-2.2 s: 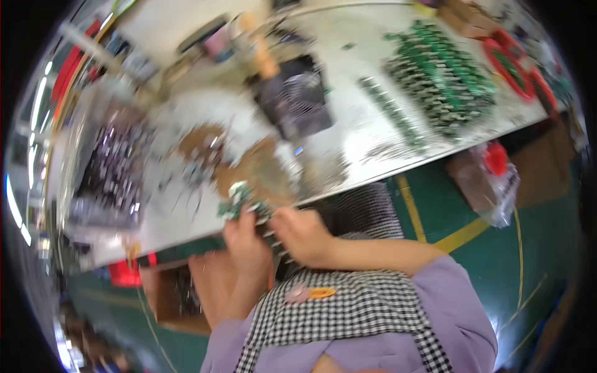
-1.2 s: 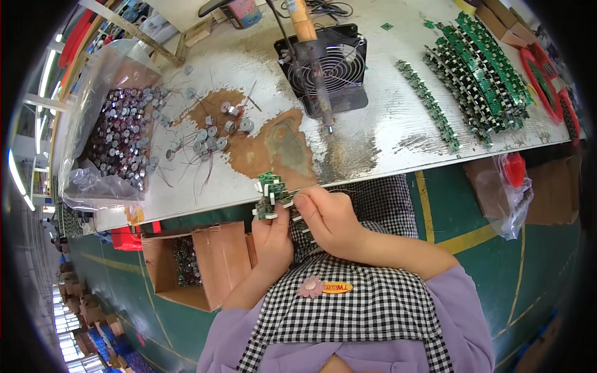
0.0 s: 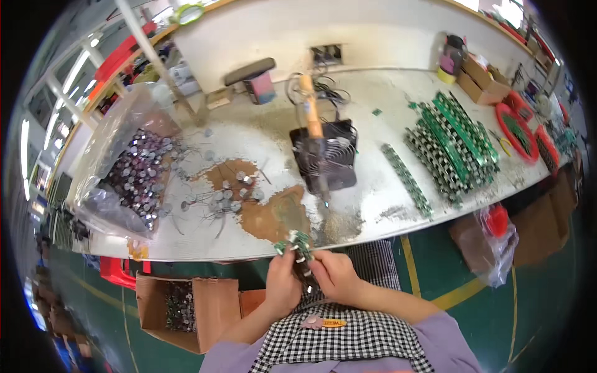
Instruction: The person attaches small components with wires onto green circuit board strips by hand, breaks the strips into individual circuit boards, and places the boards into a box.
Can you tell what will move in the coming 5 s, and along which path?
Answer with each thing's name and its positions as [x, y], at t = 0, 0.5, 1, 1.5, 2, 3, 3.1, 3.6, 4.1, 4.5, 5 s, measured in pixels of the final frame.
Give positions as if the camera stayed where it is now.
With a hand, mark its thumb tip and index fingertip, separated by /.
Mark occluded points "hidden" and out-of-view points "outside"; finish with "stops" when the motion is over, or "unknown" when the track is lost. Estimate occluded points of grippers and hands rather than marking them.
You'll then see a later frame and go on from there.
bunch of small green circuit boards with wired components: [298, 248] [292, 252] [280, 261] [137, 301] hidden hidden hidden hidden hidden hidden hidden
green circuit board strip: [408, 179] [408, 179] [408, 179] [408, 165] [401, 178] [376, 200] [368, 203] [376, 195] [399, 170] [390, 167] [384, 165]
handful of round silver wired components: hidden hidden hidden hidden hidden hidden hidden hidden hidden [144, 185] [189, 171]
left hand: [285, 247]/[300, 253] [290, 259]/[289, 249] [290, 276]/[289, 263] [136, 295]/[141, 297] [138, 263]/[131, 263] [365, 266]/[355, 256] [369, 266]/[360, 258] [235, 183]/[220, 169] [137, 177]/[125, 179] [137, 195]/[137, 185] [186, 179]/[180, 179]
right hand: [307, 266]/[306, 258] [301, 272]/[301, 264] [350, 246]/[357, 241] [422, 186]/[427, 176] [421, 190]/[423, 189] [367, 236]/[365, 226] [362, 241]/[359, 224] [377, 228]/[379, 229] [369, 214]/[373, 213] [363, 210]/[368, 210] [364, 210]/[369, 208]

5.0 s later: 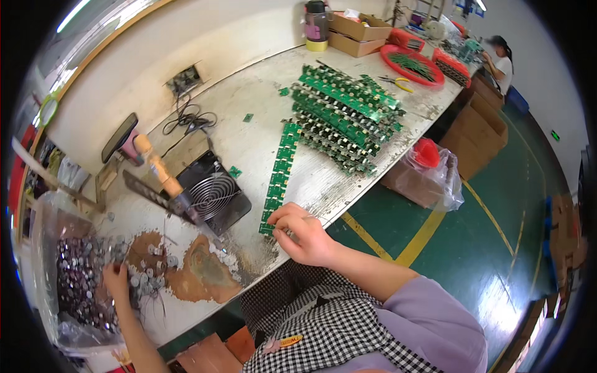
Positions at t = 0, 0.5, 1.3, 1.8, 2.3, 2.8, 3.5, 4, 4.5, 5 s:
green circuit board strip: [279, 177] [289, 180] [285, 185] [285, 181] [284, 183] [290, 181] [261, 210] [256, 204] [253, 200] [257, 210]
round silver component with wires: hidden hidden hidden hidden hidden hidden [252, 298] [234, 273] [228, 269] [233, 273]
handful of round silver wired components: [118, 259] [148, 256] stops
left hand: [122, 264]/[117, 266] [99, 267]/[93, 260] [133, 245]/[129, 232] [129, 200]/[127, 196] [154, 183]/[150, 183] [135, 255]/[131, 244] [241, 272]/[243, 272] [242, 261]/[240, 263] [240, 257]/[237, 257] [245, 262]/[242, 263]
right hand: [279, 232]/[282, 229] [294, 220]/[295, 221] [293, 223]/[293, 223] [292, 222]/[293, 221] [292, 226]/[293, 226] [293, 226]/[298, 223] [272, 263]/[275, 259] [266, 260]/[268, 259] [260, 259]/[262, 257] [269, 263]/[272, 258]

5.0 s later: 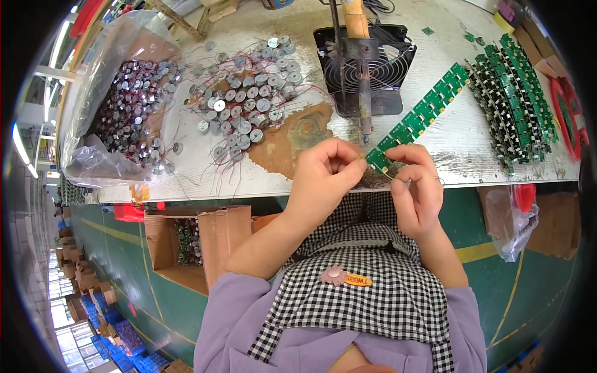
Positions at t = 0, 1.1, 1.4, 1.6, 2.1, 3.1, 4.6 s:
green circuit board strip: [419, 118] [413, 122] [409, 132] [406, 130] [407, 128] [408, 121] [404, 114]
round silver component with wires: [336, 166] [341, 176] [320, 150] [305, 132] stops
round silver component with wires: hidden hidden hidden hidden hidden [325, 176] [334, 156]
left hand: [363, 162]/[358, 161] [364, 171]/[356, 170] [295, 80]/[291, 69] [304, 85]/[300, 80] [244, 38]/[247, 38] [350, 166]/[347, 164] [358, 157]/[352, 155]
right hand: [390, 181]/[399, 178] [393, 172]/[398, 168] [403, 161]/[403, 161] [398, 161]/[399, 162] [397, 159]/[398, 160] [386, 172]/[392, 170] [384, 162]/[390, 164]

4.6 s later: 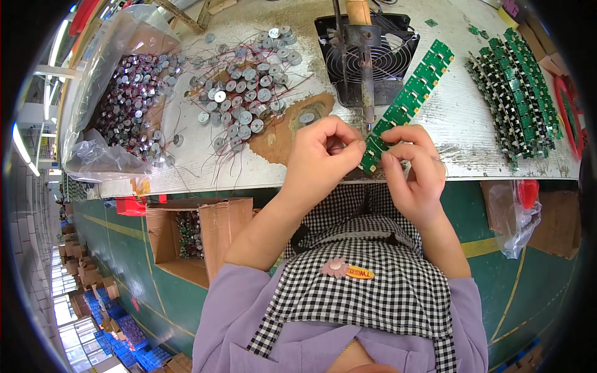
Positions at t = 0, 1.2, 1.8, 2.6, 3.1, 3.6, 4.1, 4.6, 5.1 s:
green circuit board strip: [408, 104] [405, 123] [403, 124] [403, 117] [403, 114] [402, 100] [400, 116] [396, 111] [396, 136]
round silver component with wires: [336, 146] [320, 104] stops
round silver component with wires: hidden hidden [249, 77] [313, 191] [334, 156] [333, 146] [338, 153] [337, 148] [333, 133]
left hand: [361, 147]/[354, 146] [248, 76]/[257, 69] [253, 79]/[251, 67] [329, 155]/[329, 154] [361, 145]/[357, 146] [360, 132]/[356, 136] [365, 153]/[358, 155] [361, 152]/[354, 153] [326, 121]/[319, 103]
right hand: [387, 153]/[393, 155] [407, 139]/[406, 143] [403, 140]/[404, 143] [388, 153]/[392, 152] [388, 160]/[395, 158] [386, 148]/[393, 148] [386, 159]/[393, 159] [381, 155]/[388, 155] [405, 147]/[406, 147]

